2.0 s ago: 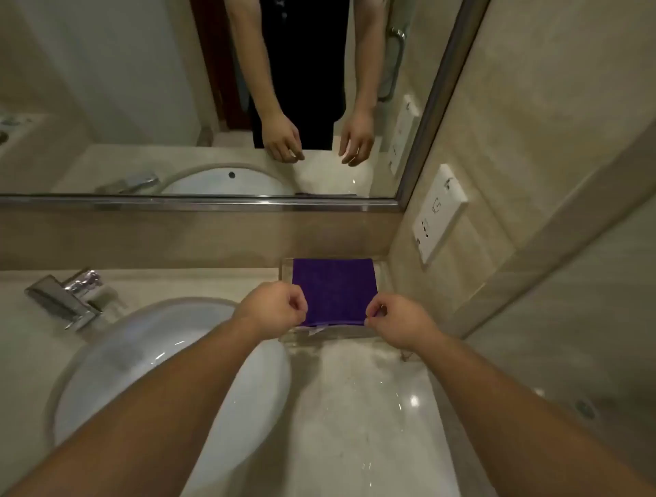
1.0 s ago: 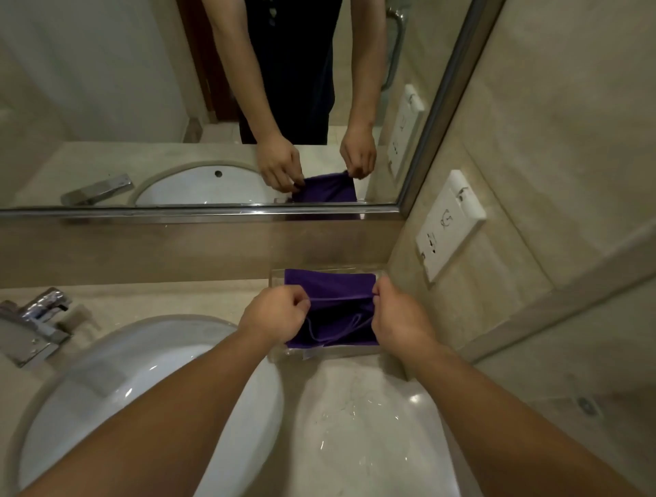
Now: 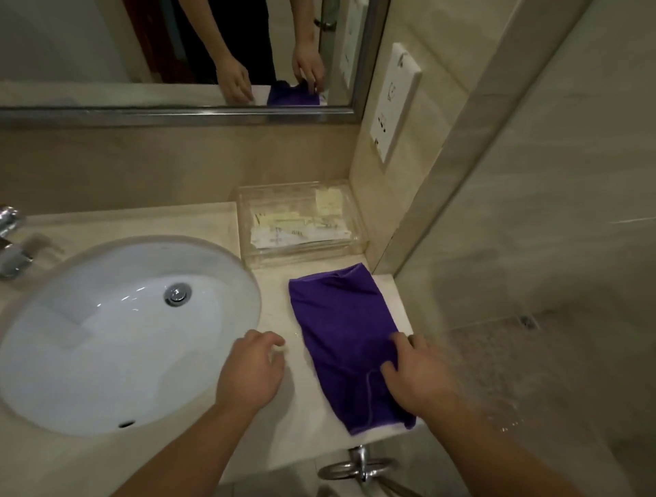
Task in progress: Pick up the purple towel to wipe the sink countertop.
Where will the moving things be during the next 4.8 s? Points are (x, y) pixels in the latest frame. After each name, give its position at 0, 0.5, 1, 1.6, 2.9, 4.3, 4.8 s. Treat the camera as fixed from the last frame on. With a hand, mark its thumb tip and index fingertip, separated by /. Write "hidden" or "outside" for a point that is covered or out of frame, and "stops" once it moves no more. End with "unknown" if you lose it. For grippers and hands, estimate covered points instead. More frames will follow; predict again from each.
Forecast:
purple towel: (346, 343) (339, 328) (320, 336) (373, 325) (324, 258) (354, 302) (288, 349)
left hand: (277, 353)/(284, 345) (247, 323)/(253, 318) (235, 313)/(243, 333) (252, 312)/(255, 332) (252, 319)/(243, 309) (243, 332)/(235, 329) (229, 327)/(236, 332)
right hand: (385, 357)/(392, 337) (311, 303)/(326, 271) (274, 332)/(274, 292) (350, 308)/(348, 279) (332, 247)/(330, 228) (352, 301)/(361, 277) (260, 367)/(283, 330)

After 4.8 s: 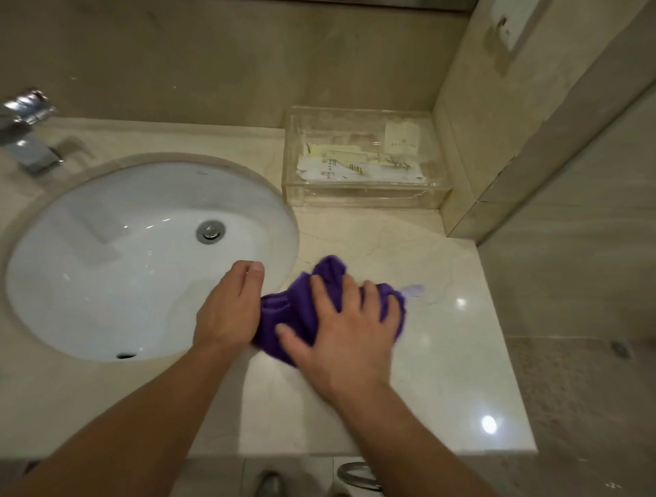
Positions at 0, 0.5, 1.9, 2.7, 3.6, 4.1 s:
purple towel: (323, 307) (372, 320) (436, 387) (319, 221) (381, 232) (316, 285)
left hand: (253, 265)/(263, 276) (266, 280)/(274, 289) (297, 297)/(274, 310) (278, 240)/(283, 264) (298, 239)/(287, 258) (279, 241)/(291, 254)
right hand: (284, 322)/(320, 284) (356, 329)/(376, 291) (416, 389)/(440, 360) (296, 218)/(316, 200) (376, 228)/(383, 220) (296, 293)/(303, 276)

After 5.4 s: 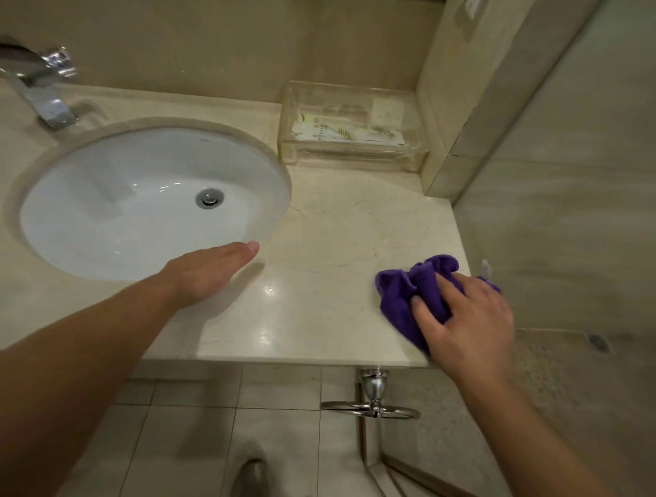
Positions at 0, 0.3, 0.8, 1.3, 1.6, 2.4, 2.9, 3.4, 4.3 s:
purple towel: (425, 297) (349, 281) (310, 189) (375, 205) (404, 209) (409, 214) (382, 313) (251, 314) (74, 309)
left hand: (255, 239)/(253, 242) (260, 237)/(259, 242) (257, 234)/(265, 246) (257, 239)/(262, 243) (257, 239)/(260, 241) (258, 239)/(263, 241) (261, 237)/(261, 240) (233, 238)/(242, 253) outside
right hand: (422, 296)/(433, 288) (337, 284)/(355, 270) (303, 183)/(314, 176) (376, 202)/(380, 203) (408, 202)/(415, 203) (414, 208)/(417, 201) (385, 317)/(396, 303) (254, 320)/(268, 293) (61, 315)/(91, 288)

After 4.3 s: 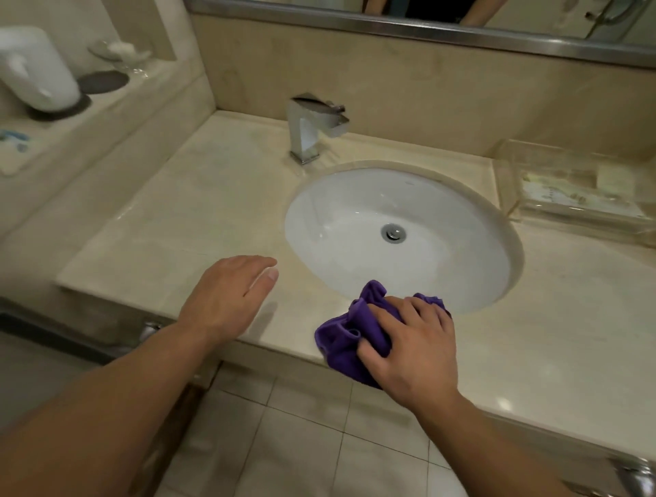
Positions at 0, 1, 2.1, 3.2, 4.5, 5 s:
purple towel: (364, 331) (213, 263) (203, 200) (259, 117) (279, 124) (203, 131)
left hand: (273, 270)/(275, 260) (134, 176)/(154, 171) (106, 135)/(86, 93) (177, 97)/(176, 82) (186, 94)/(188, 76) (183, 97)/(188, 77)
right hand: (364, 336)/(369, 313) (202, 265)/(223, 249) (198, 187)/(210, 183) (243, 118)/(263, 99) (265, 133)/(270, 120) (192, 145)/(197, 132)

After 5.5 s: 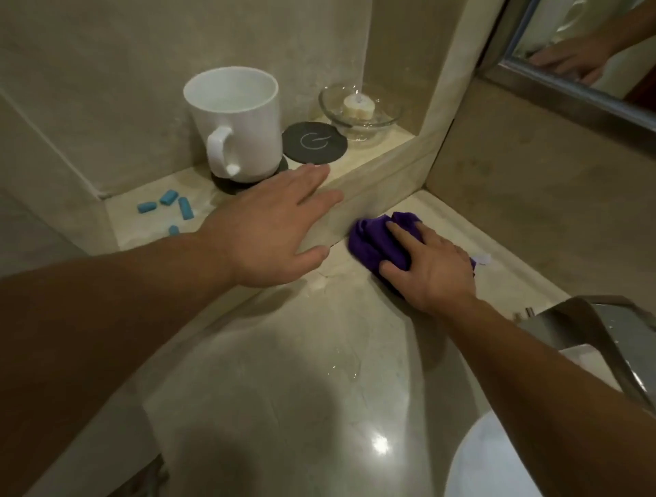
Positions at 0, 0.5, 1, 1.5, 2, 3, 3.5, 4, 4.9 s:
purple towel: (392, 246) (336, 287) (387, 315) (396, 326) (319, 311) (290, 324) (395, 303) (287, 325) (328, 343)
left hand: (333, 241)/(347, 179) (327, 240)/(349, 184) (296, 265)/(319, 204) (300, 268)/(322, 206) (298, 262)/(317, 205) (263, 269)/(275, 210) (248, 273)/(254, 207) (240, 278)/(260, 212) (261, 280)/(268, 219)
right hand: (380, 258)/(394, 216) (311, 298)/(334, 256) (374, 324)/(400, 289) (369, 324)/(408, 297) (305, 321)/(326, 284) (270, 337)/(289, 296) (381, 315)/(416, 271) (264, 337)/(296, 293) (326, 350)/(345, 311)

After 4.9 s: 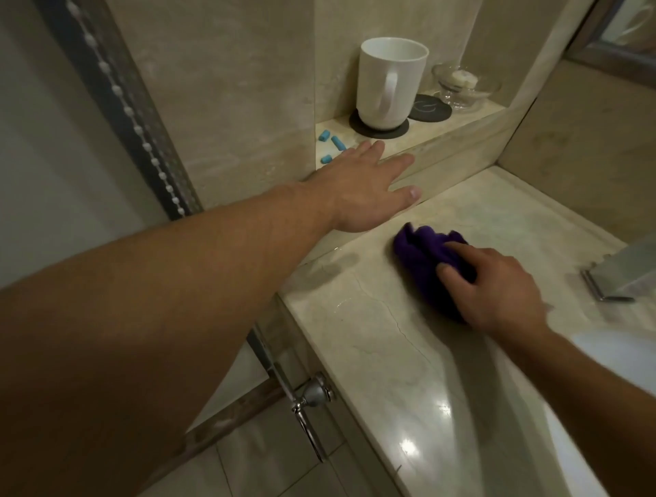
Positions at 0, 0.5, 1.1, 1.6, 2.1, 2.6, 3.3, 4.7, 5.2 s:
purple towel: (436, 264) (392, 261) (330, 319) (532, 276) (352, 274) (312, 312) (405, 279) (312, 293) (499, 291)
left hand: (417, 184)/(411, 148) (413, 189)/(411, 151) (414, 190)/(412, 153) (415, 193)/(412, 156) (414, 191)/(413, 153) (414, 190)/(412, 153) (416, 189)/(411, 154) (422, 202)/(409, 155) (420, 207)/(408, 156)
right hand: (440, 264)/(448, 242) (364, 261)/(388, 225) (320, 339)/(319, 294) (511, 275)/(546, 254) (324, 283)/(346, 247) (276, 331)/(273, 297) (399, 281)/(421, 251) (292, 310)/(310, 265) (494, 310)/(517, 285)

